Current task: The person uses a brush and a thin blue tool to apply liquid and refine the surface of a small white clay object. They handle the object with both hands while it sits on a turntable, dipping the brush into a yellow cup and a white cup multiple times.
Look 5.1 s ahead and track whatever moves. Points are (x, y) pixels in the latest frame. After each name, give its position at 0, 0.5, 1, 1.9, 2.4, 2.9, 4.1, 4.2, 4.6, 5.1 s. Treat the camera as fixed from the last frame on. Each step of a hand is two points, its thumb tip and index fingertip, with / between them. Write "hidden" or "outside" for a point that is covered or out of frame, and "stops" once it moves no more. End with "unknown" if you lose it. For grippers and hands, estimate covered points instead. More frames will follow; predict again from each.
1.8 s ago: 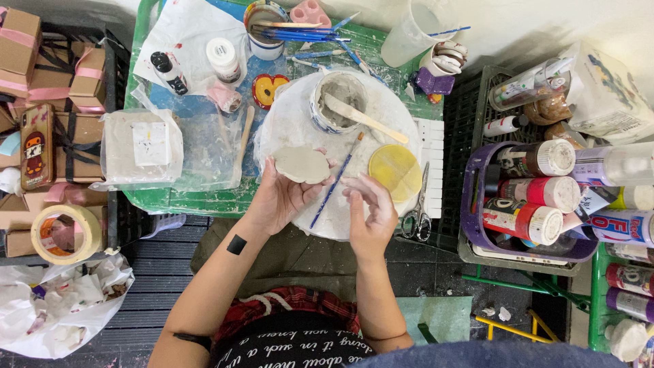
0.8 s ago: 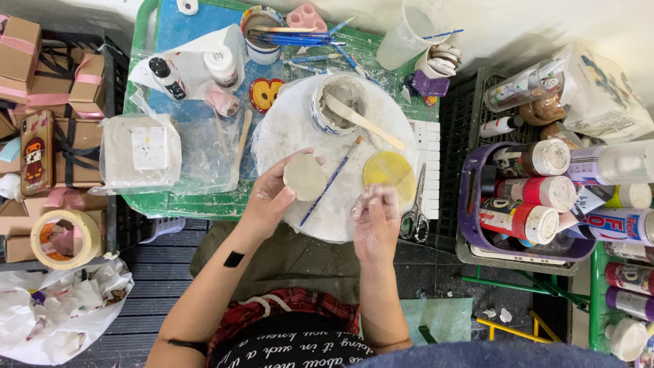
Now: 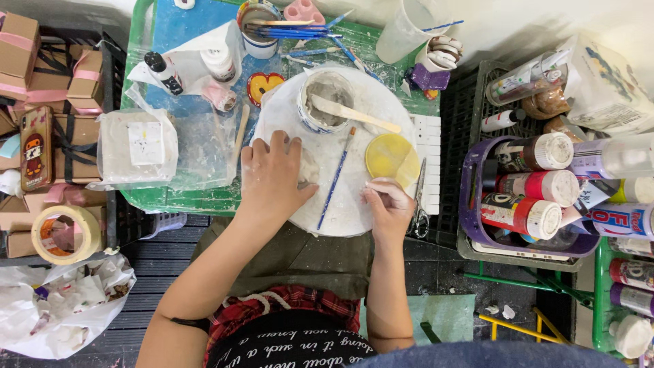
left hand: (313, 188)/(295, 141) (334, 219)/(335, 200) (345, 226)/(345, 205) (338, 195)/(359, 186) (355, 178)/(376, 165) (355, 237)/(361, 225) (270, 210)/(267, 207) (272, 212)/(266, 208) (297, 218)/(297, 214) (313, 195)/(309, 187)
right hand: (367, 190)/(369, 185) (382, 178)/(387, 177) (381, 172)/(388, 163) (367, 229)/(370, 213) (389, 222)/(391, 217) (370, 235)/(369, 234) (386, 192)/(385, 187) (382, 193)/(381, 188) (356, 215)/(355, 212) (379, 182)/(388, 169)

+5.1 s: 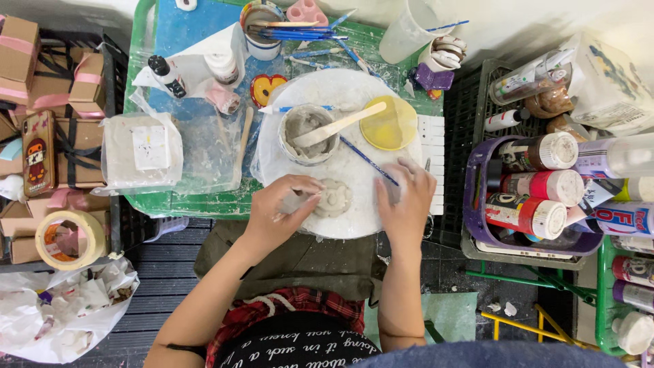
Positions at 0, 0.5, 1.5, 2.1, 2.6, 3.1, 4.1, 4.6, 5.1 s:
blue-handled paintbrush: (370, 163) (392, 171) (419, 243) (404, 242) (410, 243) (373, 179) (388, 185) (384, 189) (385, 176)
right hand: (382, 184)/(391, 171) (423, 191)/(430, 185) (436, 253)/(425, 243) (417, 252)/(404, 241) (426, 257)/(412, 244) (377, 175)/(372, 173) (406, 182)/(394, 178) (402, 187)/(393, 181) (403, 171)/(391, 169)

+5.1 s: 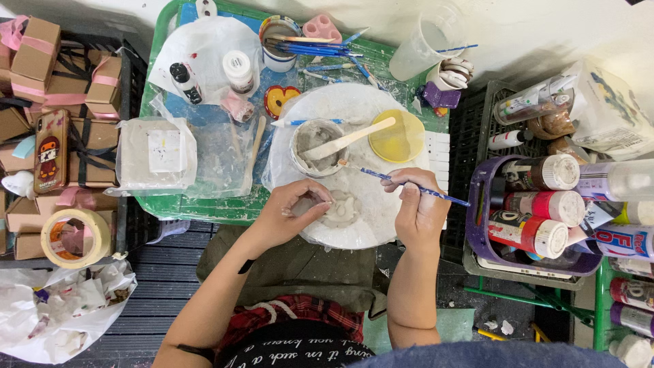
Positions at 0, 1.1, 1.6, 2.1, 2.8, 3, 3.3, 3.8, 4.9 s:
blue-handled paintbrush: (403, 184) (384, 174) (399, 180) (422, 204) (408, 230) (407, 232) (403, 236) (399, 241) (396, 207)
left hand: (327, 207)/(328, 201) (326, 209)/(326, 201) (327, 209)/(328, 201) (322, 210)/(319, 205) (331, 211)/(330, 207) (329, 209)/(330, 201) (330, 209)/(329, 203) (329, 207)/(330, 202) (307, 199)/(316, 204)
right hand: (413, 181)/(401, 178) (387, 166)/(378, 166) (412, 172)/(399, 174) (449, 201)/(430, 200) (434, 239)/(421, 228) (429, 242)/(417, 230) (422, 249)/(414, 235) (412, 252)/(408, 236) (394, 210)/(391, 209)

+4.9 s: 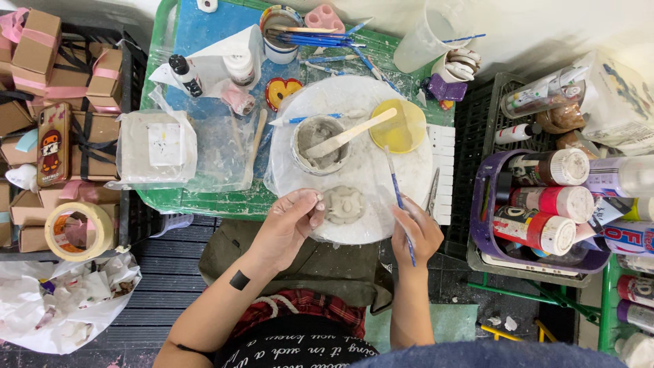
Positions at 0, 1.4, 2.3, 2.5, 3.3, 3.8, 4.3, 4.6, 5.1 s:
blue-handled paintbrush: (401, 204) (375, 186) stops
left hand: (310, 196)/(319, 201) (350, 221)/(351, 223) (339, 209)/(338, 194) (339, 208)/(338, 185) stops
right hand: (398, 207)/(395, 206) (358, 223)/(367, 220) (382, 215)/(388, 209) (377, 216)/(381, 206) (370, 214)/(375, 204) (370, 215)/(373, 202) (369, 214)/(372, 203) (369, 214)/(372, 202) (370, 216)/(373, 207)

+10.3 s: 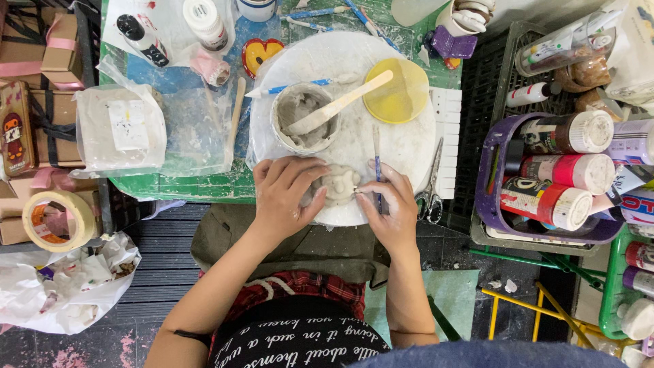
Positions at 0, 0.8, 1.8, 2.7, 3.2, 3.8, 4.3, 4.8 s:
left hand: (325, 188)/(323, 171) (333, 198)/(335, 183) (336, 194)/(336, 174) (335, 193)/(335, 173) stops
right hand: (359, 195)/(366, 187) (365, 198)/(369, 190) (372, 200)/(362, 182) (364, 195)/(363, 183) (362, 193)/(363, 182) (365, 194)/(366, 187) (361, 193)/(363, 185) (360, 193)/(362, 185)

